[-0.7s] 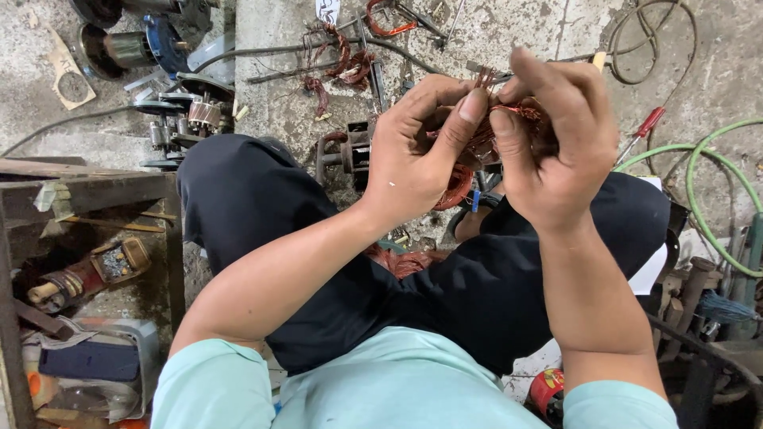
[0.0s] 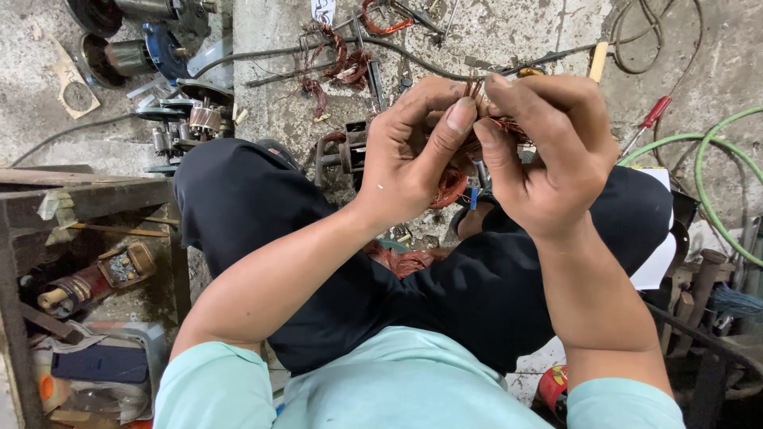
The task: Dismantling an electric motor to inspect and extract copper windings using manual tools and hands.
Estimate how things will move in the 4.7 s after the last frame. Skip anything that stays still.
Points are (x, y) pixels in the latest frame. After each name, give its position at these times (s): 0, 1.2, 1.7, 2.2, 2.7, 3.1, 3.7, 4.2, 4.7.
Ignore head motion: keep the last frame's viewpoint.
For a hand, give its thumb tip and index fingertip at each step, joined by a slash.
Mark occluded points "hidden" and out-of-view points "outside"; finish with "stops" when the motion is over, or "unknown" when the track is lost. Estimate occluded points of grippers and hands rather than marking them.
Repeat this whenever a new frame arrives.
bundle of copper winding wire: (497, 126) (477, 123) (475, 127) (484, 122) (483, 122) (480, 121) (486, 123) (484, 121) (495, 121)
right hand: (482, 117)/(497, 85) (503, 102)/(529, 66) (495, 107)/(518, 66) (497, 111)/(505, 83) (499, 109)/(518, 75) (494, 109)/(503, 78) (506, 113)/(513, 110) (474, 122)/(490, 69) (478, 120)/(501, 86)

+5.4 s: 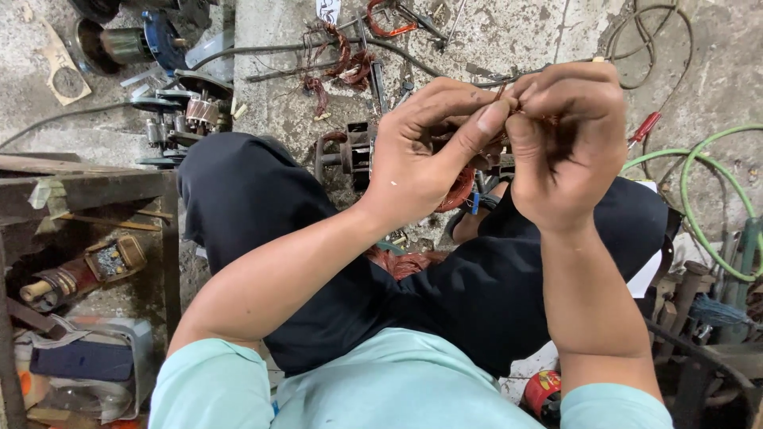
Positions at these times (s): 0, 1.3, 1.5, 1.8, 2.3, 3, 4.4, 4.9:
bundle of copper winding wire: (505, 126) (513, 127) (507, 126) (504, 127) (505, 128) (508, 130) (500, 90) (495, 111)
left hand: (495, 121)/(498, 108) (500, 123)/(503, 113) (495, 121)/(499, 108) (492, 119)/(498, 107) (495, 121)/(500, 112) (494, 124)/(500, 115) (495, 120)/(492, 107) (476, 112)/(490, 92)
right hand: (518, 109)/(533, 101) (538, 112)/(540, 106) (530, 110)/(539, 100) (522, 109)/(528, 90) (521, 112)/(532, 91) (522, 117)/(536, 118) (506, 90)/(505, 51) (505, 114)/(502, 100)

